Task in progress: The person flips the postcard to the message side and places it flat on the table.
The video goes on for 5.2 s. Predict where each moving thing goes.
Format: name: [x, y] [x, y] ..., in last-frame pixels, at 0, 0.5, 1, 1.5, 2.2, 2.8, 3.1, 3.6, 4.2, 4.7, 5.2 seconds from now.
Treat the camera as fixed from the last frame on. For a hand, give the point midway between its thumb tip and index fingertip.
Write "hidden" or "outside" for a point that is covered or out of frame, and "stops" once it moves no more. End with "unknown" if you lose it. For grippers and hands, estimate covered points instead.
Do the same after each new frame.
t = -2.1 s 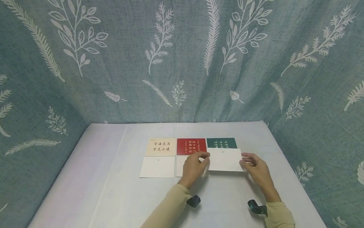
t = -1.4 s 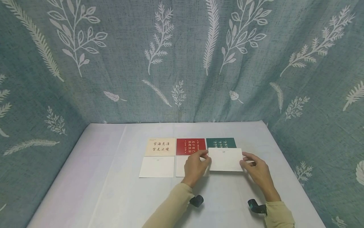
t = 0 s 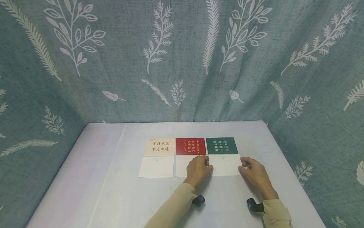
left hand: [205, 164] [205, 165] [195, 159] [168, 148] [145, 146] [146, 147] [146, 147] [146, 148] [145, 146] [144, 144] [141, 142]
right hand: [236, 163] [236, 163] [240, 160] [232, 152] [197, 146] [173, 145] [169, 145] [169, 147] [169, 149] [170, 148] [172, 138]

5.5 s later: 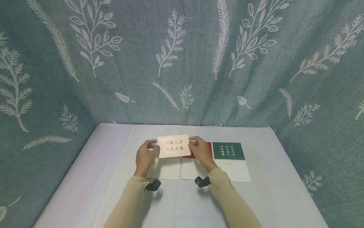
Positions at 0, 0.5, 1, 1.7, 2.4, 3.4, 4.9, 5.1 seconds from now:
cream postcard with calligraphy: [173, 146] [178, 150] [180, 151] [180, 153] [180, 158] [180, 159] [167, 143] [167, 142]
left hand: [153, 143] [157, 146] [159, 151] [159, 154] [161, 157] [160, 157] [149, 141] [149, 141]
right hand: [185, 141] [188, 146] [191, 148] [190, 152] [190, 156] [191, 156] [178, 143] [177, 143]

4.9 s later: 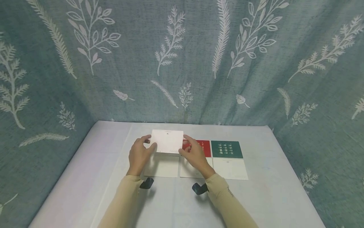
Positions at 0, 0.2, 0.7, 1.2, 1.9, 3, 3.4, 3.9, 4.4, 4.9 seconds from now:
left hand: [148, 139] [148, 139] [151, 140] [150, 143] [150, 145] [148, 144] [155, 143] [166, 146] [175, 145] [179, 148]
right hand: [177, 142] [176, 141] [176, 143] [176, 146] [175, 148] [182, 143] [192, 143] [202, 145] [209, 148] [209, 149]

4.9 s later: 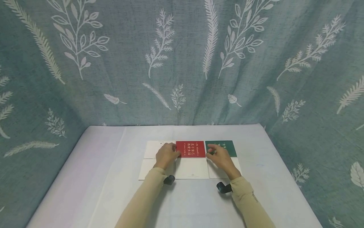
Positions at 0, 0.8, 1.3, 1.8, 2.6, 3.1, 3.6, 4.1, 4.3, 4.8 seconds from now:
red postcard with white back: [191, 149] [189, 148] [189, 148] [189, 146] [190, 146] [187, 144] [188, 149] [183, 156] [185, 156] [188, 158]
left hand: [173, 149] [173, 150] [173, 149] [173, 144] [173, 144] [168, 142] [169, 146] [165, 154] [166, 155] [169, 156]

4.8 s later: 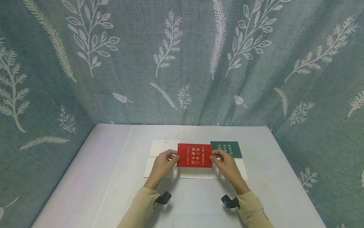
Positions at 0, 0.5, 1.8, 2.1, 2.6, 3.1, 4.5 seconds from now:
left hand: [174, 155] [174, 156] [174, 158] [175, 159] [176, 160] [175, 156] [172, 145]

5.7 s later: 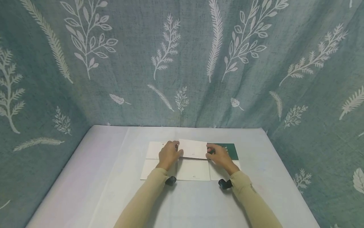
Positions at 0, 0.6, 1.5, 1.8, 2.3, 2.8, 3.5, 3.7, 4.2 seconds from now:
left hand: [176, 147] [175, 150] [176, 149] [177, 147] [189, 148] [200, 149] [205, 152] stops
right hand: [202, 150] [202, 150] [203, 150] [209, 148] [224, 150] [232, 150] stops

